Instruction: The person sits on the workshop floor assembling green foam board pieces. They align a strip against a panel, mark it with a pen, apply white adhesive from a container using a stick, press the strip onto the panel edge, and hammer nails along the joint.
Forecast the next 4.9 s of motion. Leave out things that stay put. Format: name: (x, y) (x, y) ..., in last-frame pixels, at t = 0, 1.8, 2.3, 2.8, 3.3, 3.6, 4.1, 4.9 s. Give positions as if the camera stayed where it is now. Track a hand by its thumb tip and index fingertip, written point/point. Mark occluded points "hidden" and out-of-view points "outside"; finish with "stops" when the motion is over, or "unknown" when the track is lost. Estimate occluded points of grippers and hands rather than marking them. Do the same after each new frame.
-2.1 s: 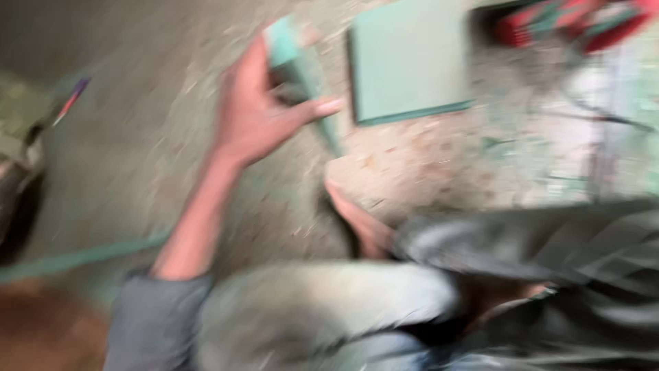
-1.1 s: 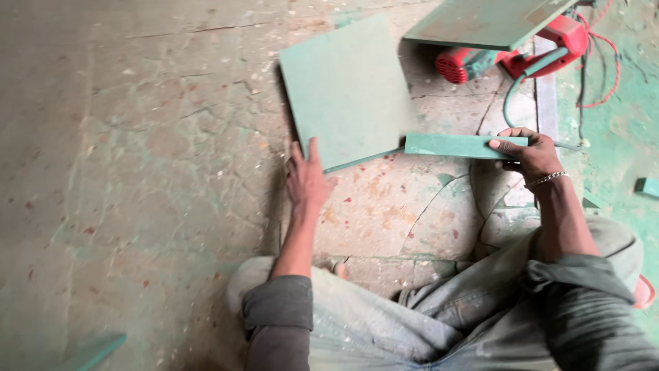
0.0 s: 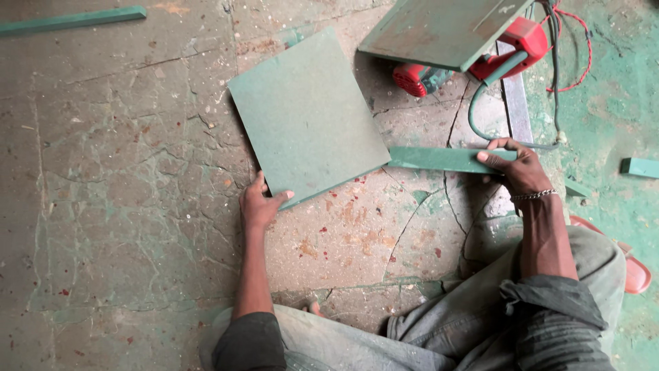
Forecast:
short green board strip: (451, 160) (371, 144) (359, 158) (366, 155) (367, 155) (373, 156) (370, 158) (362, 162)
left hand: (291, 196)/(259, 171) (306, 173)/(295, 169) (309, 187)/(296, 178) (311, 185)/(289, 181) (314, 186)/(293, 183) (316, 186)/(297, 184) (324, 188)/(294, 183) (318, 183)/(294, 192)
right hand: (482, 156)/(488, 153) (385, 133)/(397, 121) (392, 136)/(402, 117) (408, 134)/(418, 122) (410, 130)/(424, 120) (414, 131)/(410, 112) (411, 139)/(409, 116) (411, 137)/(409, 124)

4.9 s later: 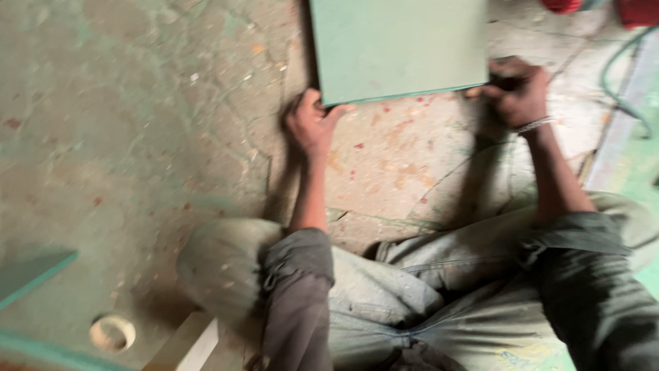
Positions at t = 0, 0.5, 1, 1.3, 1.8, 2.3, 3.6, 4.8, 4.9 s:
short green board strip: (410, 97) (402, 99) (376, 98) (362, 98) (358, 98) (376, 98) (444, 151) (353, 195) (399, 232)
white adhesive container: hidden hidden hidden hidden hidden hidden (317, 348) (268, 338) (299, 235)
blue container lid: hidden hidden hidden hidden hidden hidden (322, 370) (297, 336) (364, 235)
flat wooden stick: hidden hidden hidden hidden hidden hidden (312, 367) (243, 317) (330, 173)
left hand: (352, 104)/(321, 106) (348, 105)/(319, 107) (321, 107)/(298, 104) (308, 104)/(289, 103) (303, 104)/(282, 101) (320, 104)/(299, 107) (447, 157)/(407, 127) (353, 190)/(335, 183) (347, 183)/(329, 178)
right hand: (476, 88)/(481, 72) (464, 93)/(476, 91) (447, 91)/(454, 86) (439, 93)/(444, 88) (436, 92)/(442, 87) (447, 92)/(453, 86) unknown

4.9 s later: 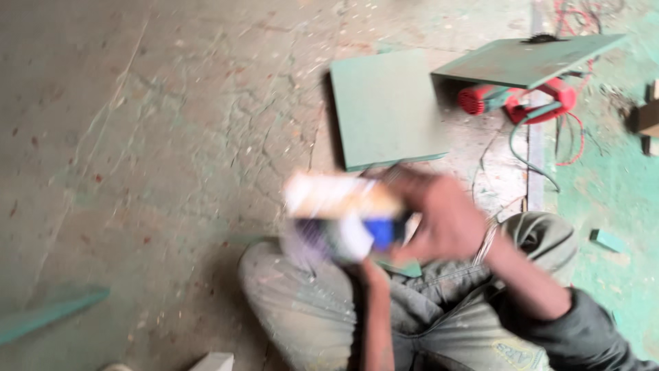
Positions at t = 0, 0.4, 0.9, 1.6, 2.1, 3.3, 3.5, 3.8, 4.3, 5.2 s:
short green board strip: (402, 268) (398, 224) (392, 230) (395, 226) (357, 232) (344, 226) (345, 227) (342, 243) (297, 273) (353, 216)
white adhesive container: (335, 237) (413, 190) (405, 191) (418, 197) (362, 194) (337, 185) (339, 185) (344, 183) (305, 185) (251, 184)
blue container lid: (382, 231) (423, 181) (422, 181) (474, 195) (437, 192) (412, 191) (476, 177) (485, 172) stops
flat wooden stick: (355, 196) (408, 163) (403, 160) (464, 207) (443, 176) (408, 175) (486, 164) (494, 168) (331, 180) (305, 184)
left hand: (358, 227)/(342, 228) (430, 211)/(395, 175) (424, 209)/(388, 181) (428, 219)/(391, 186) (375, 210)/(331, 194) (357, 196)/(310, 195) (355, 196)/(308, 196) (339, 220)/(308, 221) (280, 293)/(255, 263) (363, 228)/(337, 221)
right hand: (388, 258)/(371, 191) (421, 196)/(433, 162) (415, 195)/(420, 156) (508, 197)/(461, 176) (469, 177)/(434, 170) (396, 208)/(424, 179) (445, 192)/(494, 168) (456, 188)/(478, 171) (311, 201)/(327, 180) (352, 192)/(320, 171)

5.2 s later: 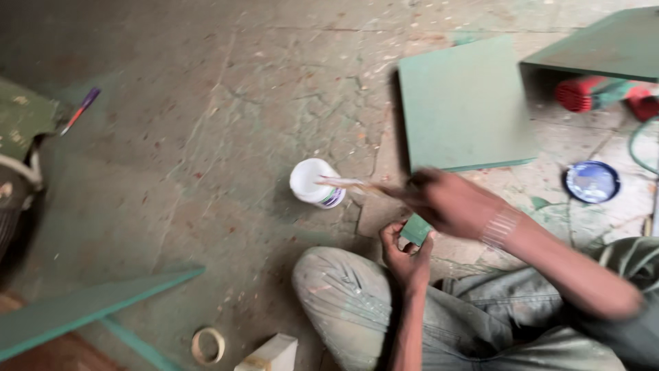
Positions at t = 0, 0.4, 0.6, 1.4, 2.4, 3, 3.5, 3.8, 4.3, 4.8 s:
short green board strip: (420, 222) (421, 196) (422, 193) (418, 194) (409, 191) stops
flat wooden stick: (371, 188) (354, 183) (346, 181) (324, 176) (353, 181) (433, 219) (459, 213) (461, 195) (449, 225) (465, 192)
left hand: (431, 236)/(403, 226) (427, 227)/(396, 222) (429, 220)/(401, 214) (426, 213)/(399, 211) (410, 213)/(383, 208) (407, 218)/(381, 208) (407, 219)/(380, 209) (411, 219)/(385, 206) (411, 222)/(386, 209) (410, 222)/(384, 212)
right hand: (417, 203)/(383, 181) (310, 171)/(317, 168) (310, 178)/(318, 178) (324, 164)/(325, 157) (389, 174)/(382, 169) (474, 263)/(458, 237) (492, 243)/(480, 226) (491, 223)/(481, 202) (482, 249)/(464, 228) (491, 221)/(475, 197)

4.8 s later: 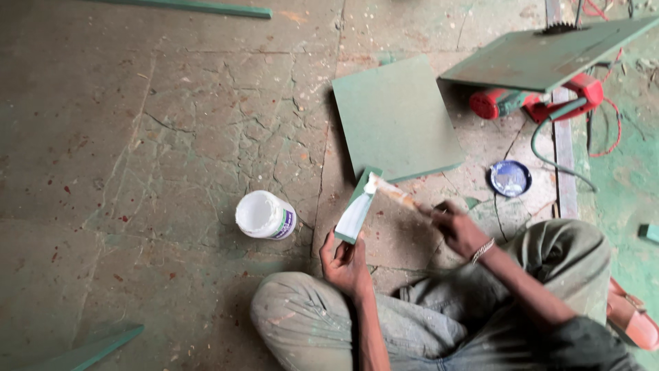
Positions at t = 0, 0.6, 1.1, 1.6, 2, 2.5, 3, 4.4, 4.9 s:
short green board strip: (358, 204) (357, 206) (355, 208) (361, 205) (359, 205) (358, 205) (361, 203) (376, 197) (371, 202)
flat wooden stick: (407, 200) (402, 186) (401, 184) (397, 198) (380, 228) (399, 181) (382, 232) (385, 219) (406, 206)
left hand: (361, 237)/(334, 230) (360, 237)/(333, 230) (359, 239)/(331, 232) (362, 240)/(333, 232) (363, 239)/(335, 231) (362, 237)/(335, 228) (362, 238)/(337, 229) (356, 234)/(382, 224) (348, 238)/(374, 232)
right hand: (432, 224)/(416, 204) (424, 208)/(415, 194) (423, 198)/(412, 185) (423, 216)/(407, 202) (426, 257)/(403, 236) (417, 192)/(409, 182) (415, 245)/(399, 231) (405, 245)/(393, 219) (435, 219)/(417, 204)

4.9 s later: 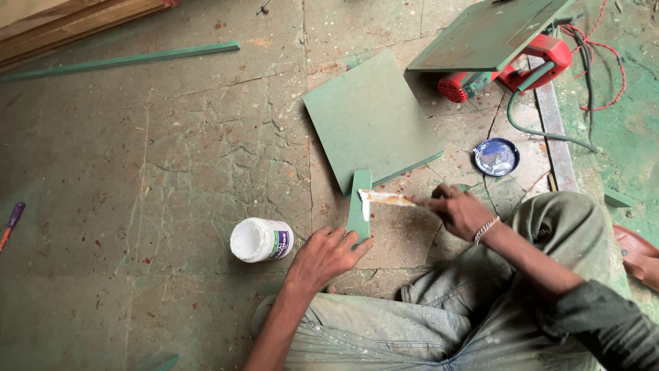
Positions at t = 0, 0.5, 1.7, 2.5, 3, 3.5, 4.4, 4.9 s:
flat wooden stick: (402, 201) (393, 218) (391, 174) (409, 191) (393, 176) (385, 217) (378, 230) (355, 173)
left hand: (344, 246)/(368, 236) (342, 255)/(368, 239) (345, 251)/(367, 241) (341, 253)/(366, 239) (347, 248)/(369, 238) (342, 247)/(361, 238) (333, 254)/(349, 246) (336, 257)/(347, 247)
right hand: (433, 209)/(412, 197) (428, 218)/(405, 207) (413, 177)/(398, 170) (442, 206)/(417, 190) (417, 178)/(401, 171) (425, 215)/(400, 207) (423, 241)/(377, 224) (377, 226)/(361, 193)

